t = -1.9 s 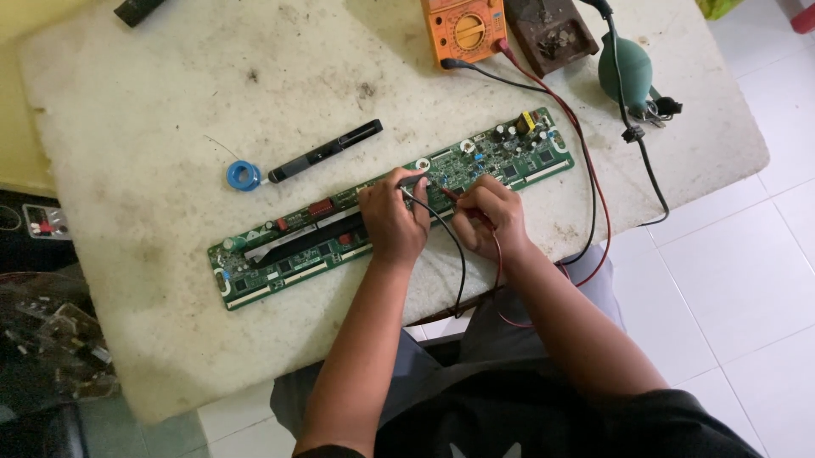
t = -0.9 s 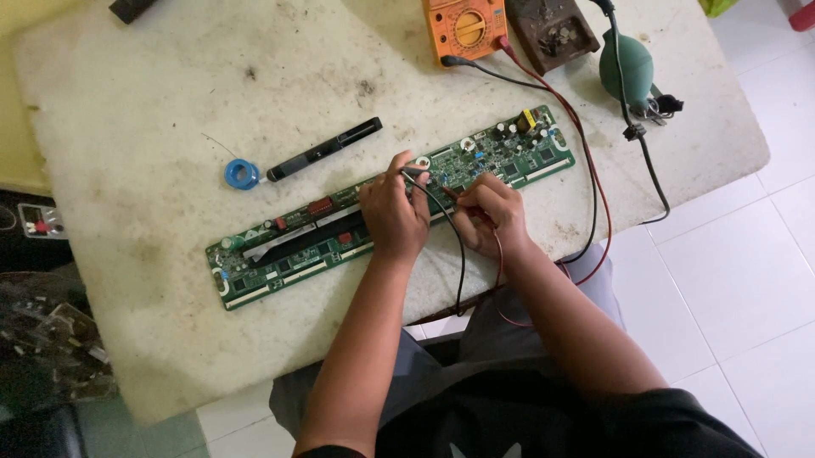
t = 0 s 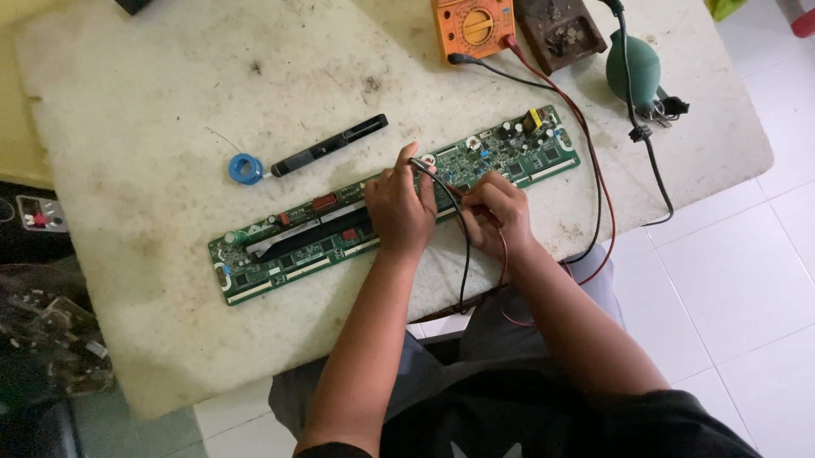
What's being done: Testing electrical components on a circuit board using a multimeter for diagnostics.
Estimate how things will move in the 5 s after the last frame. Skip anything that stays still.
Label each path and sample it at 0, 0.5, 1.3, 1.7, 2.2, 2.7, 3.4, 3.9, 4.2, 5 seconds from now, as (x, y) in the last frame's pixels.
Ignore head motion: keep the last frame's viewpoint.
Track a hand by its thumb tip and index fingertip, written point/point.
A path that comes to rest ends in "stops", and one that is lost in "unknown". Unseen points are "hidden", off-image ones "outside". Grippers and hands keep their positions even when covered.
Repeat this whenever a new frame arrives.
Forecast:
black multimeter probe: (422, 167) (398, 173) (388, 183) (394, 181) stops
left hand: (433, 167)/(414, 142) (415, 171)/(398, 162) (409, 179)/(397, 174) (414, 176)/(400, 171) stops

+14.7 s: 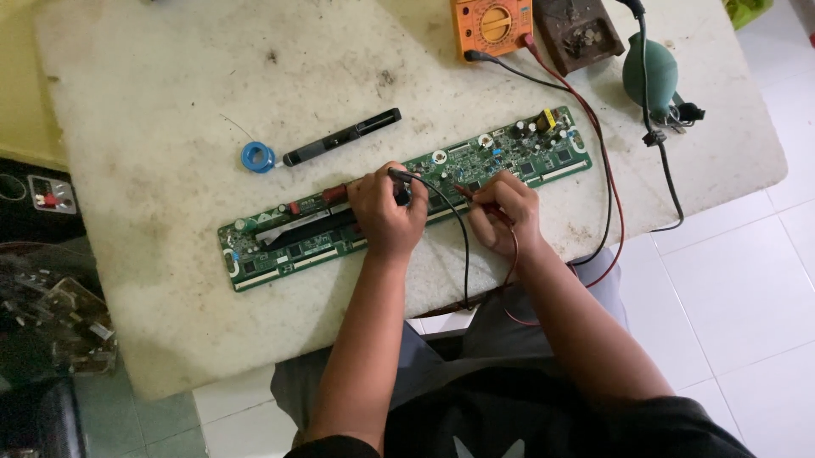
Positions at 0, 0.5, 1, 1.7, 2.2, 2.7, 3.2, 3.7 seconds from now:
left hand: (415, 174)/(406, 172) (415, 176)/(405, 171) (416, 175)/(405, 171) (416, 174)/(405, 169) (409, 178)/(395, 159) (412, 179)/(399, 165) (411, 179)/(399, 168) (411, 175)/(400, 172)
right hand: (479, 200)/(478, 202) (473, 201)/(472, 205) (463, 201)/(465, 201) (462, 201)/(465, 202) (464, 202)/(467, 202) (464, 202)/(468, 202) (464, 200)/(467, 202) (478, 202)/(473, 202)

